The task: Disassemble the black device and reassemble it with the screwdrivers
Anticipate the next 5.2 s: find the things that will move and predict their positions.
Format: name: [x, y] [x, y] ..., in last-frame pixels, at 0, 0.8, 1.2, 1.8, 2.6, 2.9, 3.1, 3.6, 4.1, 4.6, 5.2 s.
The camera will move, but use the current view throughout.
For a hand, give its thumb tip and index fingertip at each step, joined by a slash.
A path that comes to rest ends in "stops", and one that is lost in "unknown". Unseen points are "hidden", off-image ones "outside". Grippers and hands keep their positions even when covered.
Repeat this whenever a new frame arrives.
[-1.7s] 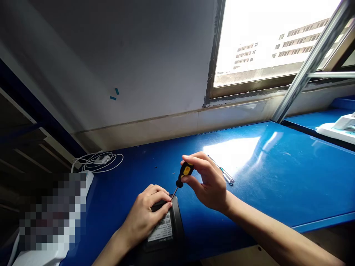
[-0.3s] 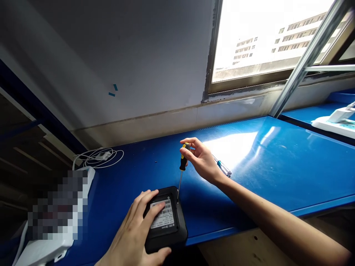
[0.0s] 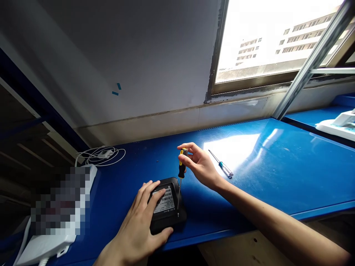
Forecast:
black and yellow screwdriver: [181, 177] [181, 176] [181, 174] [173, 157] [169, 167] [166, 174] [166, 176] [164, 179] [166, 177] [172, 166] [184, 158]
tiny screw: [158, 160] [158, 160] [158, 160] [156, 161] [148, 189] [147, 203] [146, 205] [144, 213] hidden hidden hidden
left hand: [162, 224]/[166, 192] [166, 232]/[170, 203] [160, 223]/[160, 192] [148, 231]/[148, 187] [153, 234]/[151, 191] [153, 236]/[151, 192] [153, 235]/[151, 190] stops
right hand: [178, 155]/[178, 150] [177, 157]/[178, 150] [181, 155]/[176, 147] [175, 157]/[179, 153] [176, 155]/[177, 148] [174, 160]/[173, 152] [173, 161]/[172, 153] [171, 164]/[171, 157] [171, 164]/[172, 155] [176, 152]/[179, 147] [187, 142]/[188, 137]

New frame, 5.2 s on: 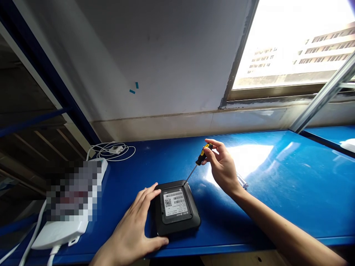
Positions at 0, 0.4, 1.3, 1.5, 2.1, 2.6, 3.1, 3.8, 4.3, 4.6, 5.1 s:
black square device with white label: [177, 207] [177, 207] [177, 207] [177, 207] [177, 207] [177, 207] [177, 207] [182, 196] [184, 190] stops
black and yellow screwdriver: [199, 163] [198, 162] [196, 166] [197, 165] [197, 164] [196, 164] [198, 166] [202, 158] [205, 157] [205, 157] [201, 167]
right hand: [205, 147]/[204, 141] [205, 147]/[204, 142] [204, 154]/[202, 143] [208, 151]/[202, 140] [206, 150]/[202, 138] [206, 149]/[201, 140] [205, 150]/[201, 141] [206, 147]/[208, 136] [209, 145]/[213, 135] [208, 145]/[211, 136] [199, 151]/[197, 142]

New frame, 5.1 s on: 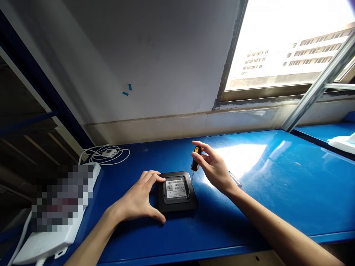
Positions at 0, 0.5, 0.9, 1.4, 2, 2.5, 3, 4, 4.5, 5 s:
black and yellow screwdriver: [194, 168] [194, 168] [195, 169] [196, 170] [196, 170] [195, 170] [195, 171] [196, 165] [188, 167] [186, 170]
left hand: [166, 225]/[165, 182] [166, 226]/[164, 183] [166, 225]/[165, 183] [165, 226]/[165, 183] [166, 225]/[165, 184] [166, 225]/[165, 184] [166, 225]/[165, 183] [167, 225]/[165, 184] [174, 229]/[169, 186] [177, 226]/[171, 185]
right hand: [192, 153]/[191, 144] [192, 153]/[191, 143] [192, 153]/[191, 143] [196, 151]/[192, 145] [200, 148]/[192, 143] [201, 148]/[192, 143] [196, 151]/[193, 145] [197, 150]/[198, 140] [191, 155]/[193, 146] [189, 158]/[191, 148]

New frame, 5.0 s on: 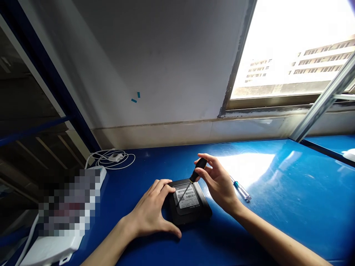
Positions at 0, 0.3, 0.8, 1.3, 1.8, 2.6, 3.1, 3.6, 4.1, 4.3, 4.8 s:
black and yellow screwdriver: [193, 179] [191, 180] [192, 181] [192, 179] [192, 180] [193, 178] [206, 172] [207, 181] [208, 181] [207, 180] [207, 165]
left hand: [183, 238]/[176, 194] [182, 239]/[177, 193] [184, 241]/[178, 193] [183, 242]/[177, 193] [184, 241]/[177, 193] [184, 241]/[178, 193] [182, 238]/[176, 192] [176, 231]/[177, 192] [179, 234]/[177, 191] stops
right hand: [196, 167]/[198, 156] [198, 166]/[195, 155] [202, 163]/[196, 151] [196, 166]/[193, 154] [200, 163]/[194, 154] [196, 164]/[196, 154] [204, 156]/[208, 147] [199, 175]/[196, 165] [196, 173]/[196, 166] [197, 174]/[196, 167] [211, 152]/[215, 144]

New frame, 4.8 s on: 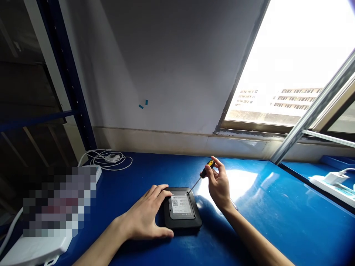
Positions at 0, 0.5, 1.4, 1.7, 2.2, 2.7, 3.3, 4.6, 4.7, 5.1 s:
black and yellow screwdriver: [202, 175] [203, 175] [203, 177] [202, 176] [205, 178] [201, 187] stops
right hand: [208, 164]/[211, 157] [212, 165]/[211, 158] [213, 163]/[214, 162] [213, 163]/[212, 161] [216, 163]/[213, 158] [203, 169]/[201, 164] [206, 169]/[203, 163] [207, 167]/[202, 164] [207, 167]/[202, 164] [207, 165]/[202, 160]

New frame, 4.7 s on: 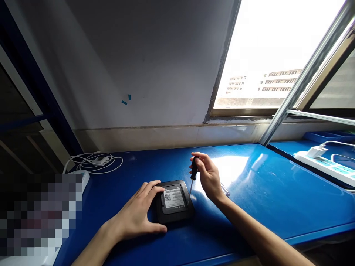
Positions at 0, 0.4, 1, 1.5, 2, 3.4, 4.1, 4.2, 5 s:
black and yellow screwdriver: [192, 178] [194, 176] [180, 179] [179, 180] [178, 180] [180, 177] [193, 182] stops
blue clear-handled screwdriver: [225, 190] [225, 190] [225, 190] [225, 190] [225, 190] [225, 190] [225, 190] [225, 190] [209, 203]
right hand: [195, 157]/[191, 155] [196, 155]/[192, 150] [188, 163]/[186, 159] [187, 164]/[184, 160] [188, 164]/[184, 159] [187, 163]/[185, 152] [199, 170]/[200, 168] [206, 172]/[208, 171] [229, 190]/[224, 188]

